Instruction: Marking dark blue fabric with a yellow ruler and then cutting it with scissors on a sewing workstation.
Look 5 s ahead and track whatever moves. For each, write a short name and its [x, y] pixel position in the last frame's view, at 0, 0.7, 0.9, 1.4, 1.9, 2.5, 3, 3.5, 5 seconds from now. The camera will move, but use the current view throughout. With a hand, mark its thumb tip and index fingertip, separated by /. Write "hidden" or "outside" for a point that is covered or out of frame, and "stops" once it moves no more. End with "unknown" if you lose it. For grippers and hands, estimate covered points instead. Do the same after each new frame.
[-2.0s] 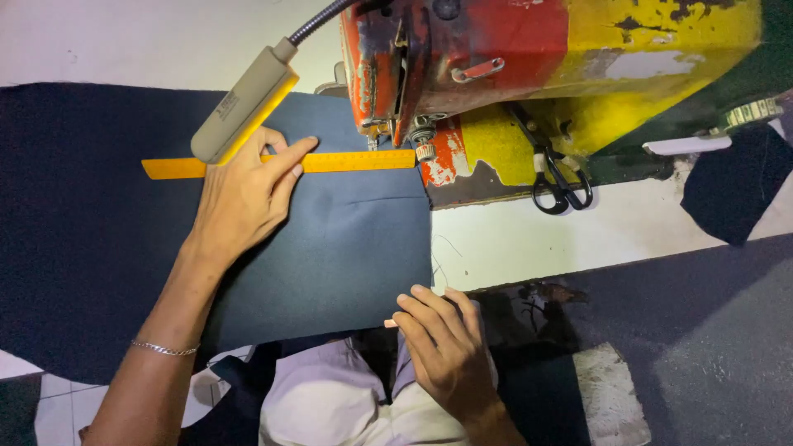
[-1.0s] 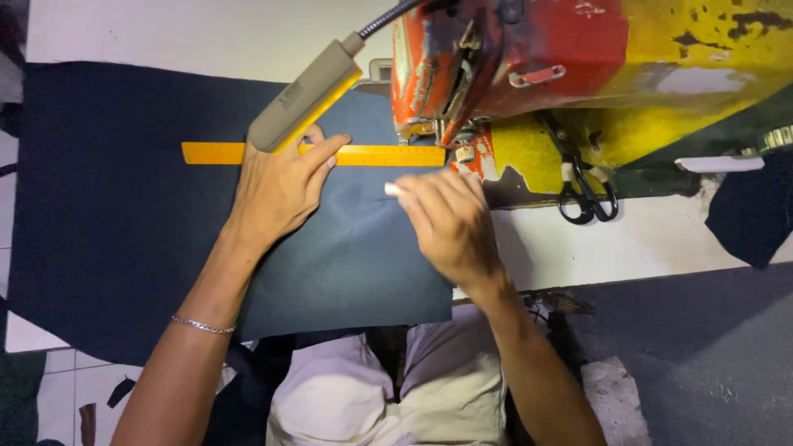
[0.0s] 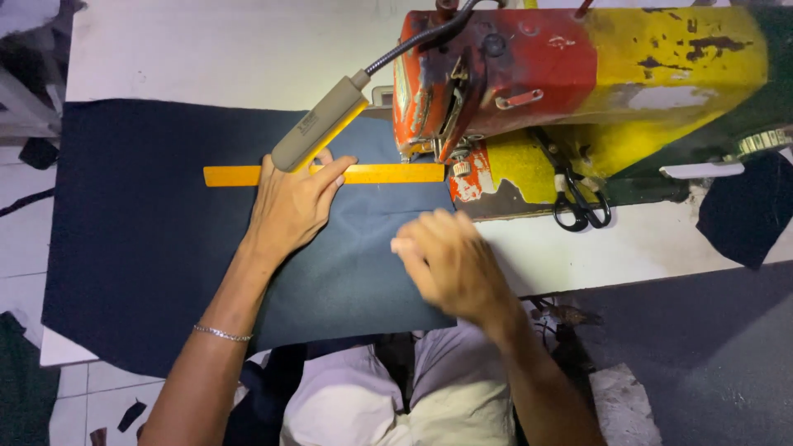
yellow ruler: [325, 175] [329, 227] [328, 228] [326, 233] [327, 232] [361, 305] [375, 291] [494, 306] [508, 175]
pink tailor's chalk: [396, 245] [407, 346] [413, 350] [391, 260] [384, 244] hidden hidden hidden [527, 171]
left hand: [339, 175]/[351, 165] [348, 229]/[361, 213] [345, 231]/[359, 213] [344, 236]/[357, 217] [343, 235]/[356, 216] [370, 320]/[400, 319] [373, 271]/[370, 229] [386, 254]/[378, 223] [401, 258]/[390, 217]
right hand: [403, 246]/[400, 245] [412, 351]/[411, 347] [415, 355]/[416, 348] [392, 265]/[388, 256] [381, 252]/[384, 250] [436, 370]/[434, 370] [398, 364]/[373, 371] [524, 407]/[517, 430] outside

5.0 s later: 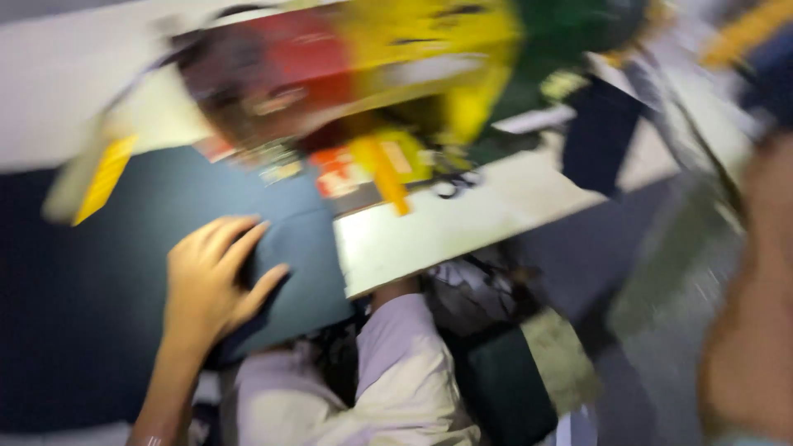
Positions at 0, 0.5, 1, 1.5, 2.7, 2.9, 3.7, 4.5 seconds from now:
small dark blue fabric strip: hidden hidden [389, 280] [302, 273] [249, 222] [247, 222] [224, 196] [205, 211]
left hand: [287, 267]/[265, 230] [287, 271]/[265, 233] [222, 284]/[240, 255] [306, 289]/[278, 262] [249, 245]/[260, 223] [243, 247]/[253, 219] [275, 227]/[246, 181] [260, 230]/[225, 208]

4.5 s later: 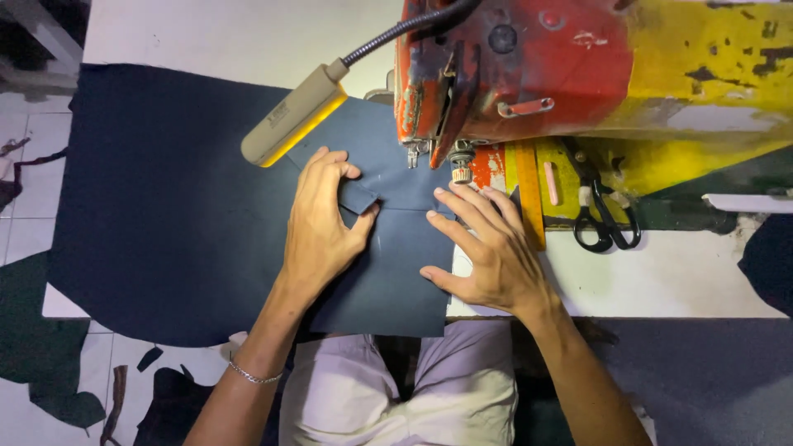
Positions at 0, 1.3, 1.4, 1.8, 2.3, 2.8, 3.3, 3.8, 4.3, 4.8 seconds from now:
small dark blue fabric strip: [332, 173] [366, 198] [366, 196] [371, 204] [372, 205] [368, 201] [371, 204] [370, 208] [368, 207] [368, 215]
left hand: [375, 209]/[353, 177] [348, 219]/[369, 199] [349, 215]/[368, 196] [356, 229]/[374, 208] [355, 229]/[372, 210] [355, 219]/[370, 207] [357, 231]/[368, 216] [374, 238]/[365, 217] [374, 241]/[365, 213] [369, 237]/[352, 222]
right hand: [422, 269]/[427, 216] [404, 265]/[407, 219] [404, 264]/[407, 219] [405, 264]/[407, 219] [404, 265]/[407, 220] [404, 265]/[407, 219] [404, 265]/[407, 220] [405, 267]/[406, 220] [397, 240]/[399, 212] [378, 219]/[370, 216]

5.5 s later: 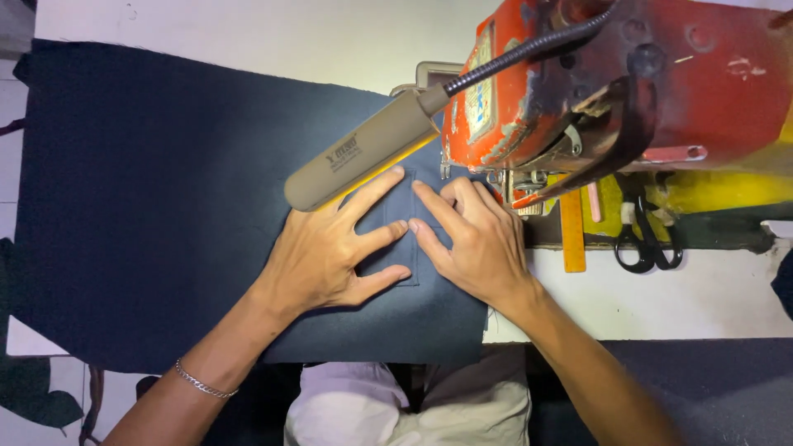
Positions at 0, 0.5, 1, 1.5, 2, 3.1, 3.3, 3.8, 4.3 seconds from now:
large dark blue fabric panel: [248, 217] [248, 217] [248, 217] [248, 217] [257, 212] [269, 222] [270, 220] [285, 205] [281, 209]
small dark blue fabric strip: [401, 228] [400, 230] [401, 231] [399, 232] [402, 229] [435, 243] [435, 241] [437, 226] [437, 225]
left hand: [413, 265]/[399, 228] [405, 269]/[399, 235] [385, 229]/[398, 233] [408, 274]/[395, 236] [410, 273]/[400, 233] [441, 294]/[428, 252] [442, 288]/[428, 247] [443, 268]/[428, 231] [441, 275]/[423, 236]
right hand: [416, 220]/[416, 185] [431, 246]/[426, 218] [417, 270]/[417, 262] [419, 295]/[431, 274] [427, 303]/[443, 259] [463, 227]/[485, 177] [448, 242]/[461, 188] [450, 229]/[468, 183] [727, 237]/[767, 220]

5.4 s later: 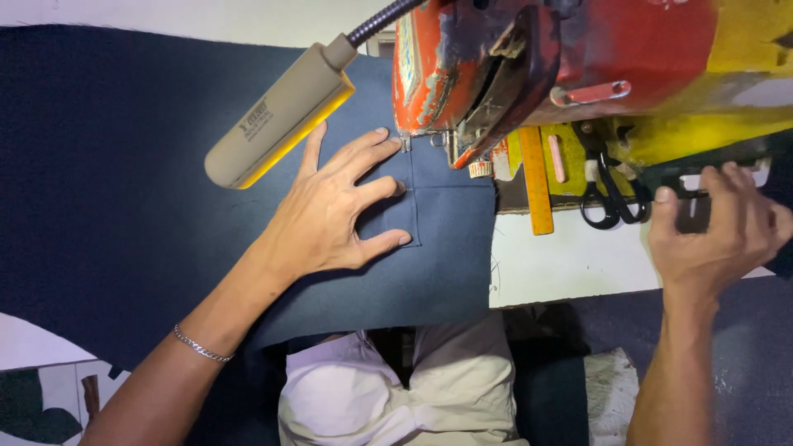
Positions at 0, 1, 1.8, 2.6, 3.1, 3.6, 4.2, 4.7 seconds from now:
left hand: [409, 240]/[391, 199] [409, 245]/[393, 203] [410, 233]/[393, 194] [410, 263]/[396, 190] [390, 187]/[391, 190] [404, 224]/[393, 196] stops
right hand: [668, 185]/[703, 174] [656, 191]/[745, 156] [412, 233]/[415, 204] [422, 259]/[422, 232] [423, 290]/[438, 270] [428, 296]/[441, 280] [413, 259]/[412, 236] [413, 261]/[413, 235]

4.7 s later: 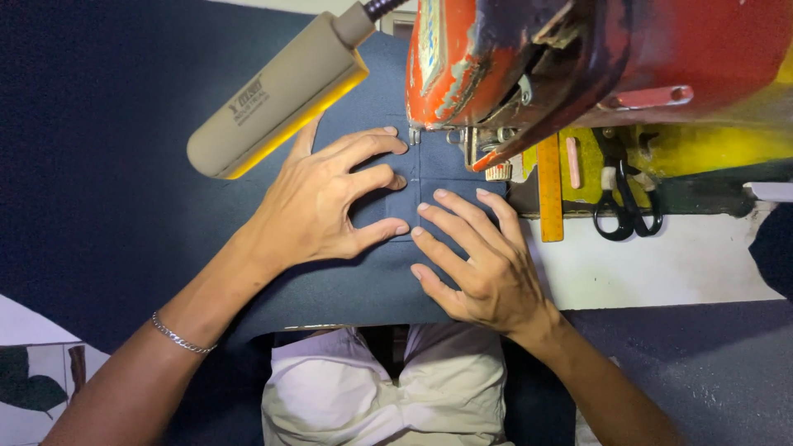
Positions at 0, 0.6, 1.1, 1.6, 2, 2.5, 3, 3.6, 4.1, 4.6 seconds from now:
large dark blue fabric panel: [226, 170] [244, 169] [235, 168] [230, 165] [238, 158] [240, 135] [243, 125] [243, 119] [246, 108] [247, 92]
small dark blue fabric strip: [404, 180] [407, 183] [406, 179] [406, 177] [405, 167] [404, 148] [403, 138] [402, 130] [398, 122] [397, 110]
left hand: [407, 228]/[395, 192] [409, 230]/[389, 190] [410, 237]/[396, 190] [408, 230]/[396, 189] [404, 224]/[398, 179] [405, 207]/[396, 162] [404, 193]/[397, 141] [399, 182]/[395, 128] [400, 171]/[393, 113] [404, 154]/[398, 91]
right hand: [414, 262]/[416, 235] [416, 259]/[418, 234] [418, 263]/[419, 234] [417, 260]/[412, 217] [416, 250]/[412, 208] [414, 233]/[411, 186] [417, 224]/[412, 175] [418, 214]/[412, 179] [421, 203]/[414, 163] [430, 190]/[435, 160]

